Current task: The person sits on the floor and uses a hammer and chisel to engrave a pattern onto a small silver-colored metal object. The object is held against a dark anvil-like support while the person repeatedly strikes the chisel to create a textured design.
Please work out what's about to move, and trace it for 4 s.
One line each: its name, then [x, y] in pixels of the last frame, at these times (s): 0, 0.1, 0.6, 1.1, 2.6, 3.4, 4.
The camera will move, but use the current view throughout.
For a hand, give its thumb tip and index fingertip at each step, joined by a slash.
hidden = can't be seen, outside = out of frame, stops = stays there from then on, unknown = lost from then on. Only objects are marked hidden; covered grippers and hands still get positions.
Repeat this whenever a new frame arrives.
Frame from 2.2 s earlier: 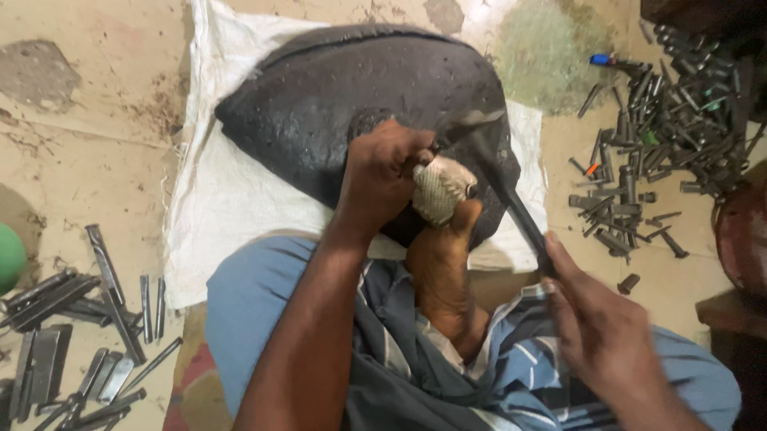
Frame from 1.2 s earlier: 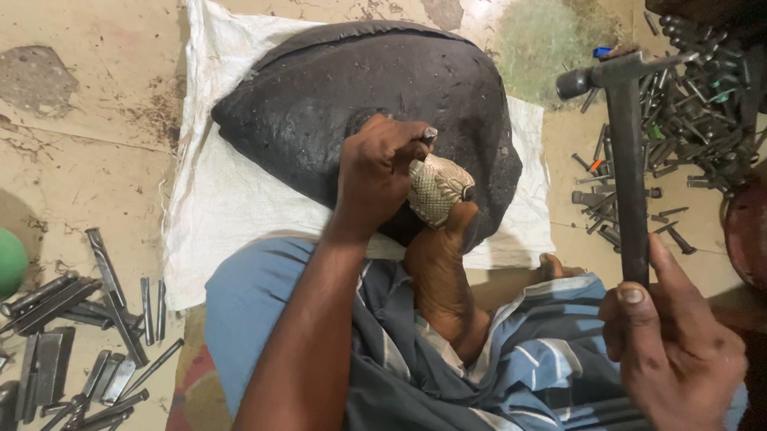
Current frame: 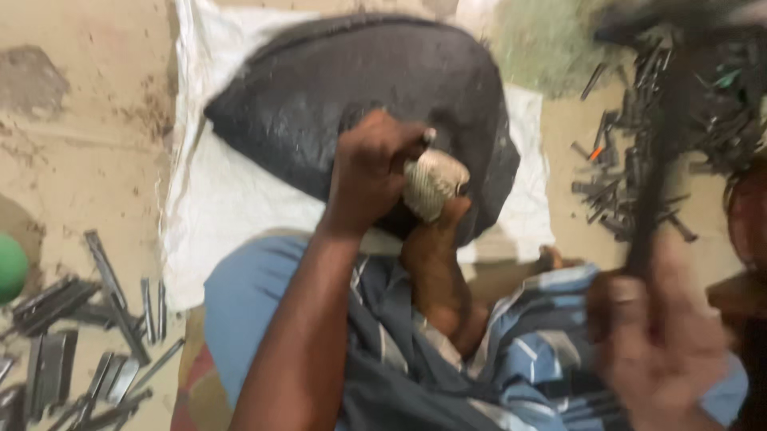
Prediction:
dark-handled hammer: [665, 138] [496, 181] [621, 143] [575, 161] [627, 132] [636, 143] [622, 132]
small steel chisel: [425, 141] [422, 142] [407, 119] [417, 139] [419, 142] [392, 122] [421, 142]
left hand: [416, 149]/[425, 131] [410, 142]/[423, 132] [397, 124]/[403, 111] [412, 142]/[419, 129] [412, 153]/[419, 137] [390, 125]/[397, 113] [425, 140]/[421, 128]
right hand: [604, 269]/[630, 224] [559, 276]/[572, 235] [599, 274]/[621, 229] [599, 285]/[614, 236] [620, 274]/[641, 216] [609, 281]/[636, 231] [633, 282]/[653, 229]

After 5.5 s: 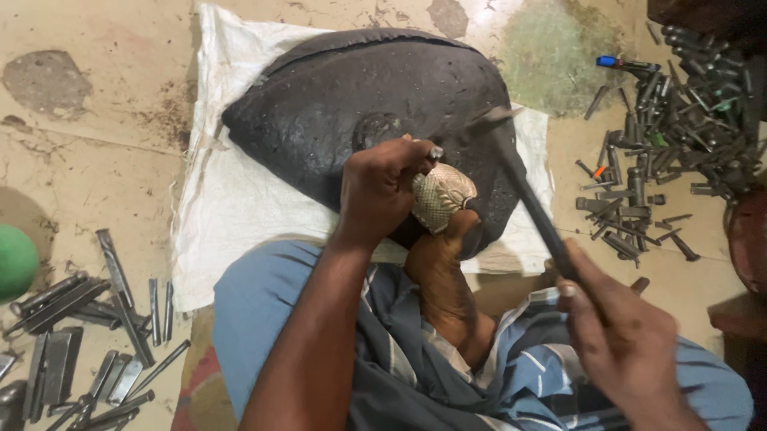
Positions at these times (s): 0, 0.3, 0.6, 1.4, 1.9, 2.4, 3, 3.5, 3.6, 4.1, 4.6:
dark-handled hammer: [525, 192] [602, 172] [624, 162] [500, 194] [591, 169] [620, 157] [713, 162] [506, 197] [563, 178] [606, 188] [600, 197]
small steel chisel: [433, 157] [431, 147] [426, 155] [422, 164] [428, 151] [424, 155] [428, 156] [427, 155] [408, 132] [402, 131] [404, 154]
left hand: [419, 159]/[432, 145] [426, 152]/[431, 136] [422, 159]/[429, 142] [418, 162]/[426, 147] [420, 157]/[429, 139] [420, 156]/[427, 144] [421, 166]/[428, 148] [418, 163]/[428, 147] [396, 132]/[396, 125] [392, 135]/[407, 134] [399, 154]/[407, 146]
right hand: [570, 290]/[578, 243] [625, 298]/[641, 255] [644, 294]/[664, 241] [557, 291]/[565, 242] [616, 293]/[629, 250] [646, 308]/[662, 260] [621, 270]/[629, 217] [556, 297]/[561, 254] [588, 293]/[596, 251] [618, 308]/[634, 265] [616, 310]/[633, 268]

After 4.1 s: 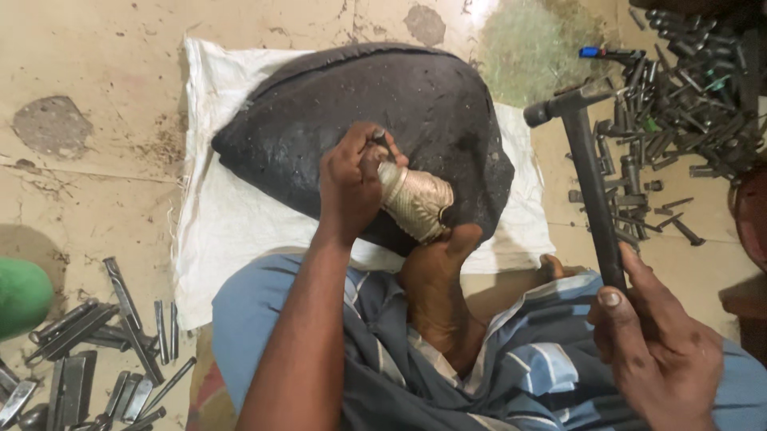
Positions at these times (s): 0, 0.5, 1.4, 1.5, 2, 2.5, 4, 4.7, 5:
dark-handled hammer: [588, 180] [584, 189] [592, 160] [585, 164] [729, 243] [475, 199] [726, 146] [592, 146] [604, 136]
small steel chisel: [382, 141] [384, 164] [398, 169] [399, 170] [400, 171] [398, 172] [404, 175] [399, 166] [399, 167]
left hand: [374, 146]/[387, 144] [379, 164]/[387, 156] [395, 169]/[391, 162] [392, 168]/[386, 160] [400, 171]/[389, 165] [394, 171]/[391, 161] [401, 177]/[400, 163] [400, 167]/[395, 155] [396, 166]/[395, 154]
right hand: [610, 299]/[623, 255] [609, 301]/[623, 258] [627, 287]/[641, 241] [622, 292]/[634, 238] [631, 290]/[635, 267] [563, 302]/[551, 240] [640, 288]/[628, 287] [627, 278]/[635, 222] [650, 290]/[660, 228]

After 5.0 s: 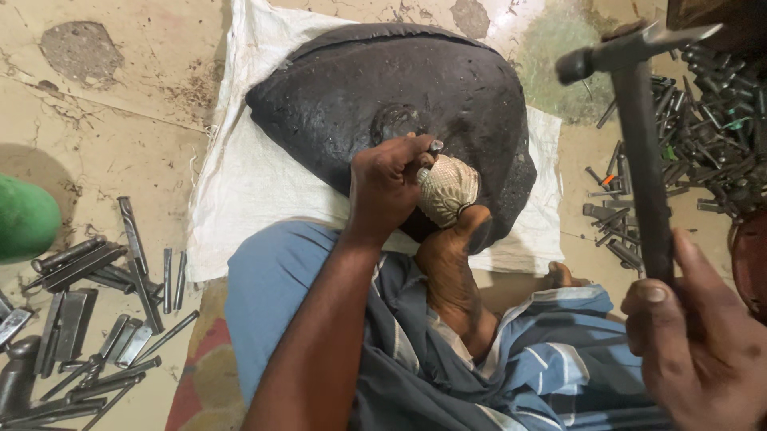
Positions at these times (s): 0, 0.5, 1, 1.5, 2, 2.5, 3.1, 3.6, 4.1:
dark-handled hammer: [642, 150] [511, 187] [672, 137] [534, 181] [662, 153] [620, 151] [563, 167] [516, 180] hidden
right hand: [664, 305]/[683, 246] [570, 290]/[569, 239] [616, 296]/[622, 258] [583, 282]/[593, 241] [644, 280]/[667, 233] [639, 278]/[658, 232] [690, 303]/[698, 262] [569, 258]/[569, 215] [666, 286]/[662, 275]

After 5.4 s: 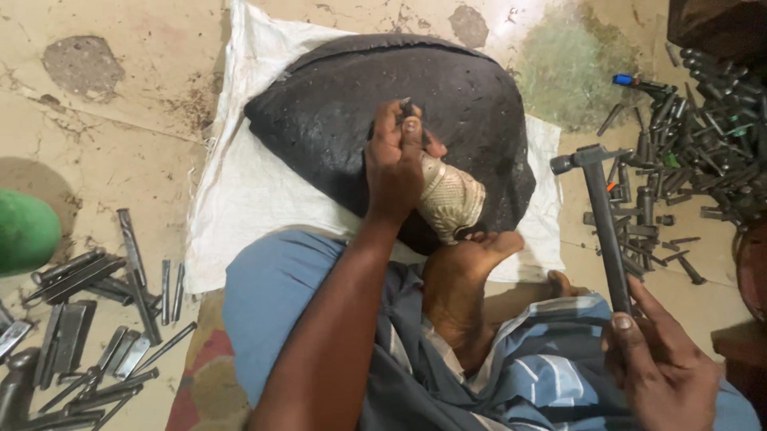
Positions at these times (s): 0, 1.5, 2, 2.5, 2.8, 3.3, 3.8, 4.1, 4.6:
dark-handled hammer: [602, 221] [653, 194] [590, 193] [764, 292] [663, 154] [550, 193] [608, 186] [602, 182] [617, 178]
small steel chisel: [405, 110] [443, 158] [442, 158] [441, 159] [442, 161] [439, 161] [440, 149] [440, 153] [442, 156]
left hand: [413, 121]/[416, 114] [440, 155]/[442, 148] [445, 158]/[442, 149] [446, 161]/[443, 151] [439, 157]/[434, 151] [430, 159]/[437, 153] [433, 150]/[442, 140] [432, 156]/[440, 144] [431, 155]/[439, 143]
right hand: [620, 323]/[632, 286] [653, 321]/[669, 275] [621, 314]/[637, 271] [630, 309]/[648, 276] [615, 302]/[631, 258] [591, 284]/[611, 255] [622, 305]/[640, 264] [620, 305]/[638, 263] [643, 313]/[661, 267]

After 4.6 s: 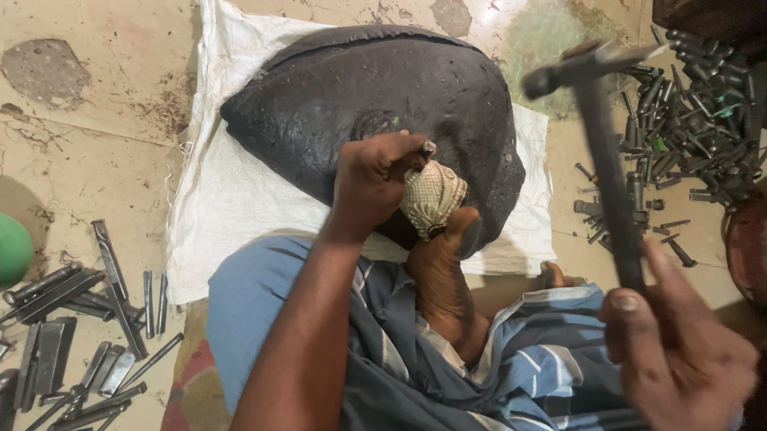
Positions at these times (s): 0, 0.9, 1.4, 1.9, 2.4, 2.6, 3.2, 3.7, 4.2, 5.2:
dark-handled hammer: [606, 168] [614, 162] [593, 172] [546, 184] [503, 196] [633, 145] [575, 209] [586, 217] [607, 214] [756, 281]
small steel chisel: [428, 152] [416, 137] [427, 148] [427, 149] [427, 151] [430, 151] [403, 107] [388, 112] [417, 149] [420, 150]
left hand: [417, 152]/[425, 139] [407, 136]/[416, 131] [422, 146]/[428, 137] [418, 152]/[429, 138] [415, 152]/[427, 139] [414, 152]/[427, 139] [409, 116]/[412, 104] [392, 119]/[398, 109] [420, 144]/[420, 139] [421, 144]/[422, 146]
right hand: [636, 304]/[653, 257] [610, 293]/[628, 248] [611, 292]/[629, 249] [639, 291]/[635, 281] [556, 305]/[566, 252] [618, 276]/[625, 235] [596, 311]/[609, 273] [601, 321]/[620, 286] [619, 322]/[638, 286] [647, 311]/[668, 273]

